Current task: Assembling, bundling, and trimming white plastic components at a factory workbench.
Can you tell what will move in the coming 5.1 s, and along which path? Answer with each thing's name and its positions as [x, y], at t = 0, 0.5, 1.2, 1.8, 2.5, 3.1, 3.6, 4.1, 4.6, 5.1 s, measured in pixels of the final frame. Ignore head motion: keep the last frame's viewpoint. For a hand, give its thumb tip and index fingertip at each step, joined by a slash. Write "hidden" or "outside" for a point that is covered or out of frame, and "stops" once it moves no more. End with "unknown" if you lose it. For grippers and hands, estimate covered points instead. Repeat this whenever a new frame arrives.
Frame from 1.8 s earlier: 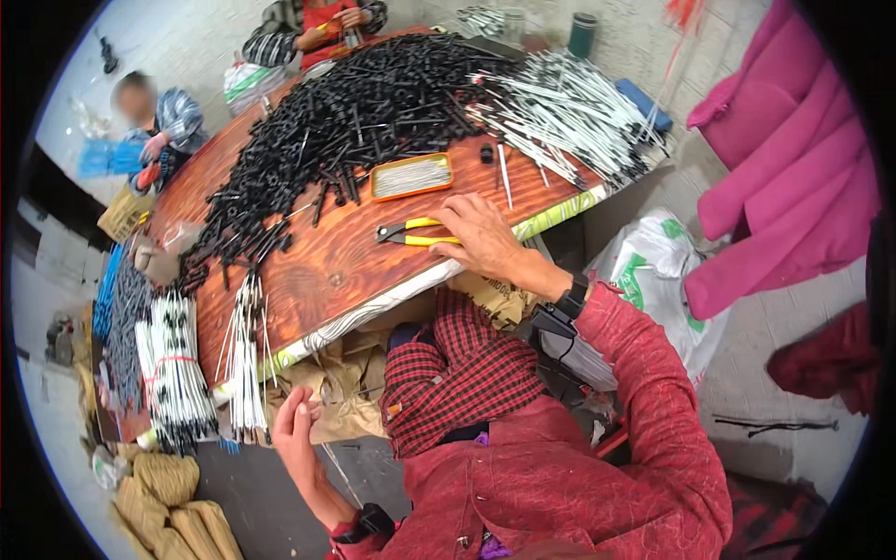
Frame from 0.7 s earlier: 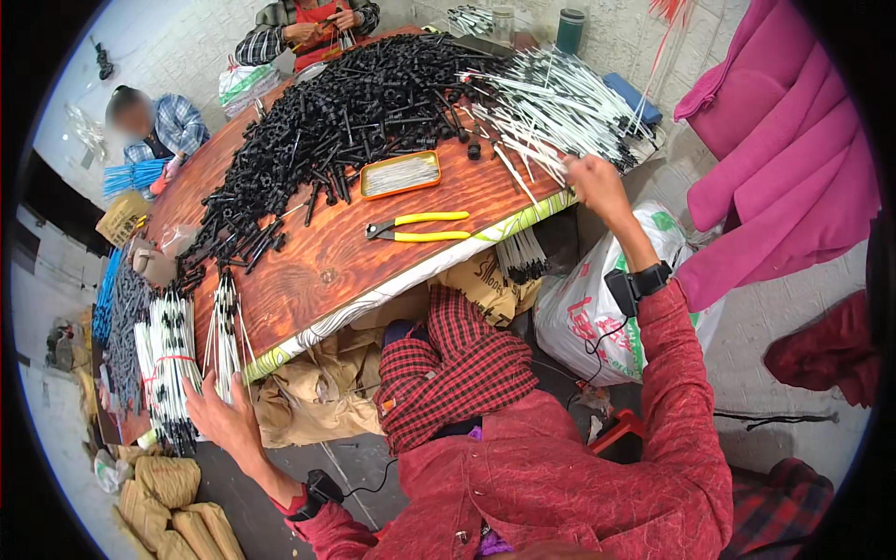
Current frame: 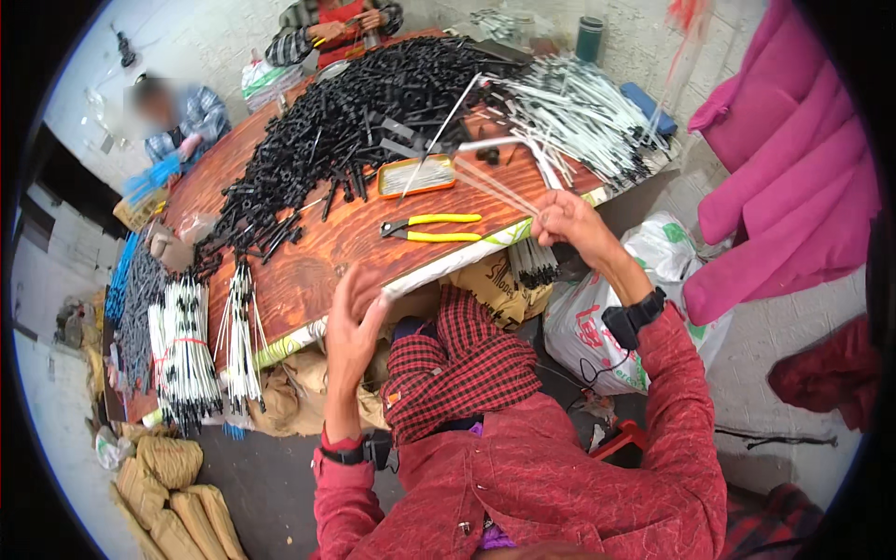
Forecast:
bunch of white plastic ribs with black joints: [469, 171] [405, 244] [388, 284] [388, 310] [397, 301] [407, 302] [360, 294] [368, 278] [366, 281] [364, 294]
white hinged plastic rib: hidden hidden hidden [548, 169] [553, 165] [510, 210] [488, 181] [480, 248] [526, 260] [447, 247]
left hand: [381, 299]/[362, 266] [361, 266]/[368, 235] [330, 274]/[336, 259] [322, 281]/[334, 275] [349, 271]/[360, 262] [364, 270]/[374, 262] [339, 254]/[344, 246] [336, 246]/[346, 239] [325, 254]/[323, 241] [315, 263]/[315, 254]
right hand: [543, 216]/[537, 210] [489, 284]/[486, 285] [471, 311]/[471, 307] [574, 212]/[579, 210] [573, 206]/[578, 222] [548, 275]/[548, 295] [543, 244]/[541, 243] [492, 294]/[490, 297] [483, 288]/[476, 295] [506, 226]/[487, 243]

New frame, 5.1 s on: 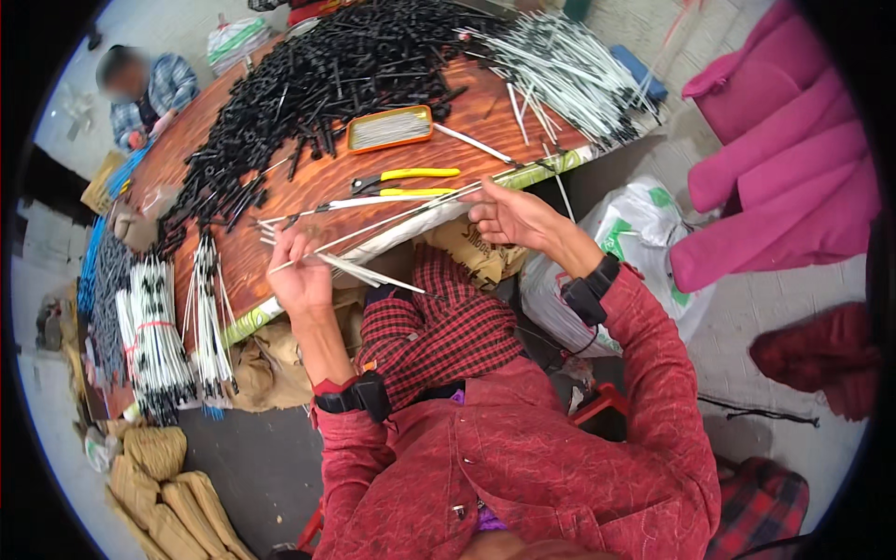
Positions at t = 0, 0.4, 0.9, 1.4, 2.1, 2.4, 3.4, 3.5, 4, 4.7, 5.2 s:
bunch of white plastic ribs with black joints: [333, 260] [334, 265] [333, 267] [331, 275] [326, 299] [342, 295] [340, 296] [336, 304] [343, 293] [314, 316] [303, 314]
white hinged plastic rib: [420, 207] [449, 208] [431, 212] [477, 194] [438, 110] [424, 153] [424, 172] [422, 155] [418, 180] [457, 188] [522, 139]
left hand: [280, 231]/[280, 222] [270, 240]/[270, 239] [272, 241]/[270, 242] [264, 249]/[264, 248] [262, 266]/[262, 260] [272, 260]/[271, 251] [267, 264]/[267, 257] [266, 269]/[266, 262] [274, 270]/[280, 253] [249, 307]/[248, 305] [239, 311]/[240, 307]
right hand: [483, 184]/[463, 203] [495, 246]/[483, 252] [507, 251]/[497, 251] [533, 221]/[524, 216] [511, 94]/[508, 94] [472, 112]/[459, 110] [452, 136]/[431, 132] [480, 110]/[457, 100] [474, 151]/[451, 143] [564, 192]/[546, 168] [582, 90]/[571, 74]

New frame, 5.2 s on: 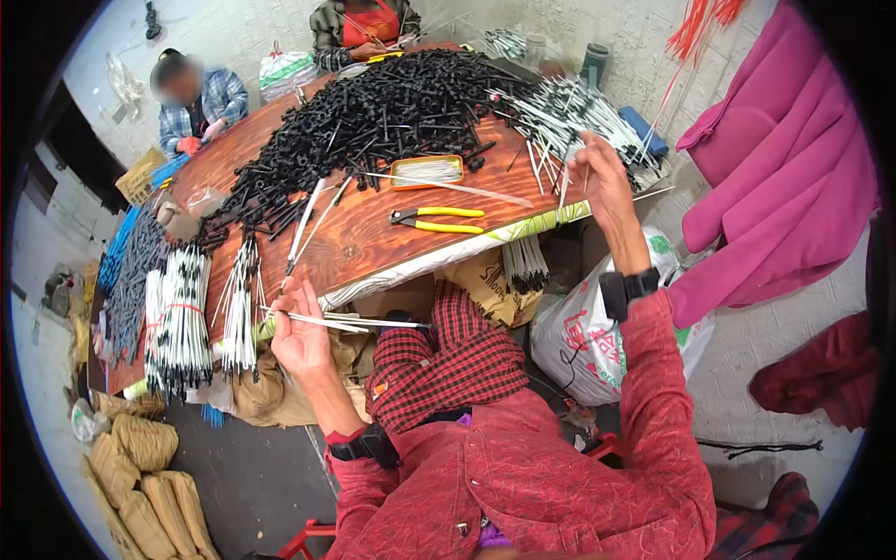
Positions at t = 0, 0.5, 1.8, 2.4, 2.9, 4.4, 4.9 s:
bunch of white plastic ribs with black joints: [333, 321] [339, 330] [356, 317] [356, 323] [359, 304] [348, 319] [349, 336]
white hinged plastic rib: [539, 189] [520, 179] [487, 248] [405, 308] [382, 247] [432, 230] [413, 245]
left hand: [275, 306]/[276, 303] [284, 306]/[278, 300] [326, 294]/[321, 285] [321, 297]/[322, 289] [308, 289]/[311, 279] [322, 305]/[334, 300] [318, 307]/[328, 303]
right hand: [590, 147]/[581, 133] [528, 134]/[526, 122] [495, 319]/[489, 324] [459, 357]/[455, 367] [426, 306]/[423, 321] [415, 300]/[406, 303] [408, 333]/[402, 339]

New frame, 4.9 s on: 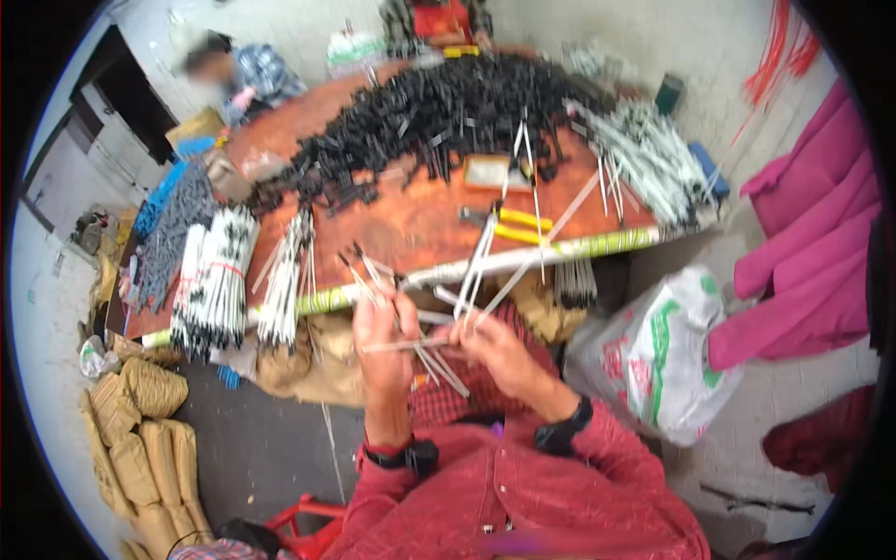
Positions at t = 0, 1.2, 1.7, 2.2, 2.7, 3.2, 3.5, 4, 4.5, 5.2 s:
bunch of white plastic ribs with black joints: [406, 329] [418, 305] [415, 309] [415, 306] [416, 302] [422, 311] [419, 310] [427, 310] [457, 339] [448, 313]
white hinged plastic rib: [484, 245] [477, 253] [476, 254] [459, 264] [456, 273] [454, 285] [451, 290] hidden hidden hidden
left hand: [378, 294]/[388, 291] [394, 268]/[404, 265] [386, 267]/[392, 263] [387, 266]/[396, 261] [392, 267]/[402, 260] [397, 270]/[408, 264] [403, 268]/[412, 264] [413, 276]/[422, 262] [452, 306]/[472, 308] [436, 277]/[456, 267]
right hand: [465, 333]/[456, 338] [523, 306]/[507, 320] [530, 307]/[518, 325] [519, 327]/[513, 329] [506, 342]/[507, 342] [501, 350]/[505, 352] [497, 356]/[501, 359] [483, 362]/[481, 371] [469, 352]/[458, 327] [463, 339]/[452, 332]

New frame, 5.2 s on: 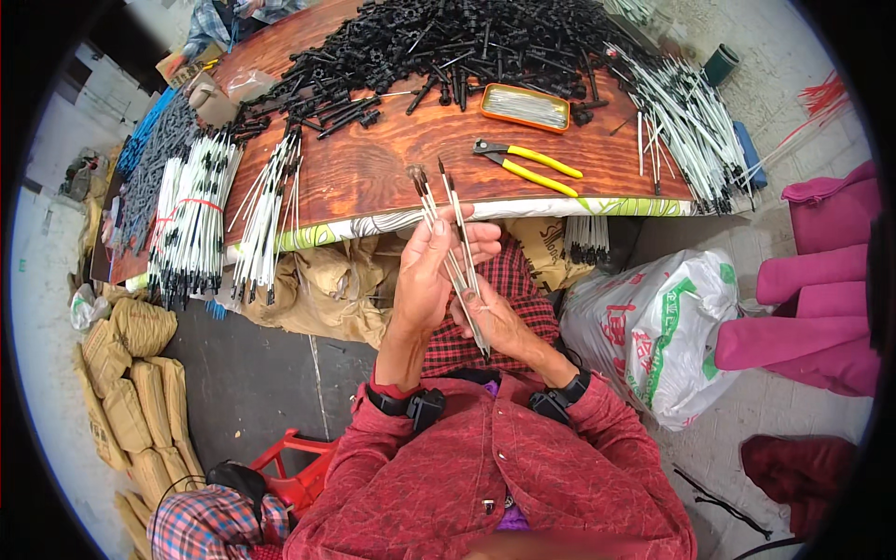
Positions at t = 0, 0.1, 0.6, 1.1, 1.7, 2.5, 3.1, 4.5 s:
bunch of white plastic ribs with black joints: [451, 262] [459, 257] [432, 272] [435, 271] [437, 274] [426, 261] [424, 257] [470, 307]
white hinged plastic rib: [647, 144] [647, 144] [647, 144] [650, 144] [616, 132] [480, 228] [460, 230] hidden
left hand: [442, 222]/[466, 211] [457, 227]/[477, 212] [414, 222]/[429, 219] [414, 230]/[430, 229] [414, 228]/[429, 226] [404, 229]/[422, 230] [400, 220]/[414, 211] [473, 283]/[486, 272]
right hand: [465, 292]/[453, 280] [466, 292]/[453, 285] [564, 226]/[564, 218] [655, 185]/[666, 184] [663, 200]/[653, 200] [537, 281]/[525, 306] [514, 294]/[510, 296] [518, 284]/[520, 259]

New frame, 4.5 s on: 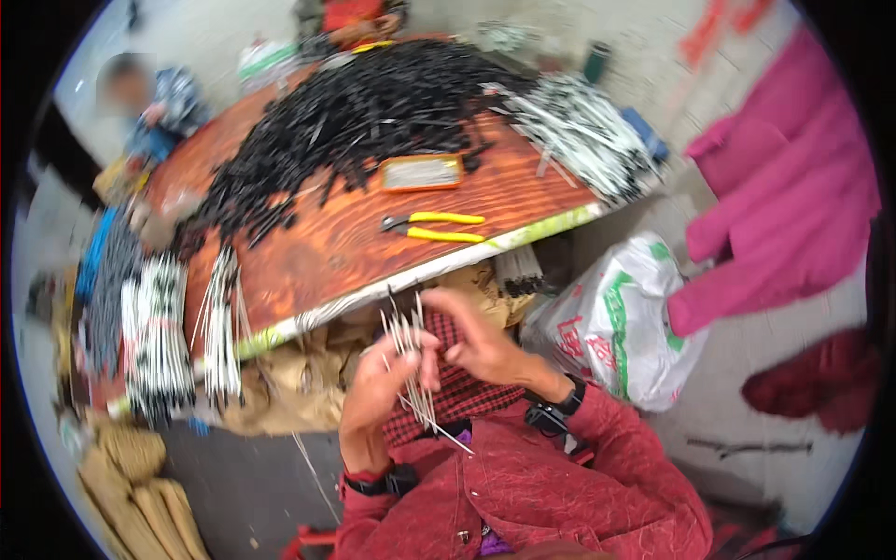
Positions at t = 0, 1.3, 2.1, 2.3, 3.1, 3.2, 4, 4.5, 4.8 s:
bunch of white plastic ribs with black joints: [413, 367] [382, 333] [431, 276] [442, 268] [396, 307] [392, 310] [378, 279] [366, 275] [384, 290]
white hinged plastic rib: hidden hidden hidden hidden [503, 175] [506, 141] [403, 242] [396, 253] hidden
left hand: [409, 345]/[420, 332] [346, 297]/[359, 299] [405, 230]/[415, 233] [415, 219]/[425, 228] [362, 261]/[374, 263] [354, 262]/[368, 267] [340, 239]/[354, 229] [347, 240]/[359, 213] [373, 258]/[378, 240]
right hand: [452, 334]/[450, 312] [595, 158]/[607, 163] [626, 190]/[638, 194] [640, 176]/[646, 198] [571, 192]/[564, 225] [566, 191]/[556, 220] [481, 282]/[469, 279] [466, 299]/[461, 304] [454, 297]/[457, 260]

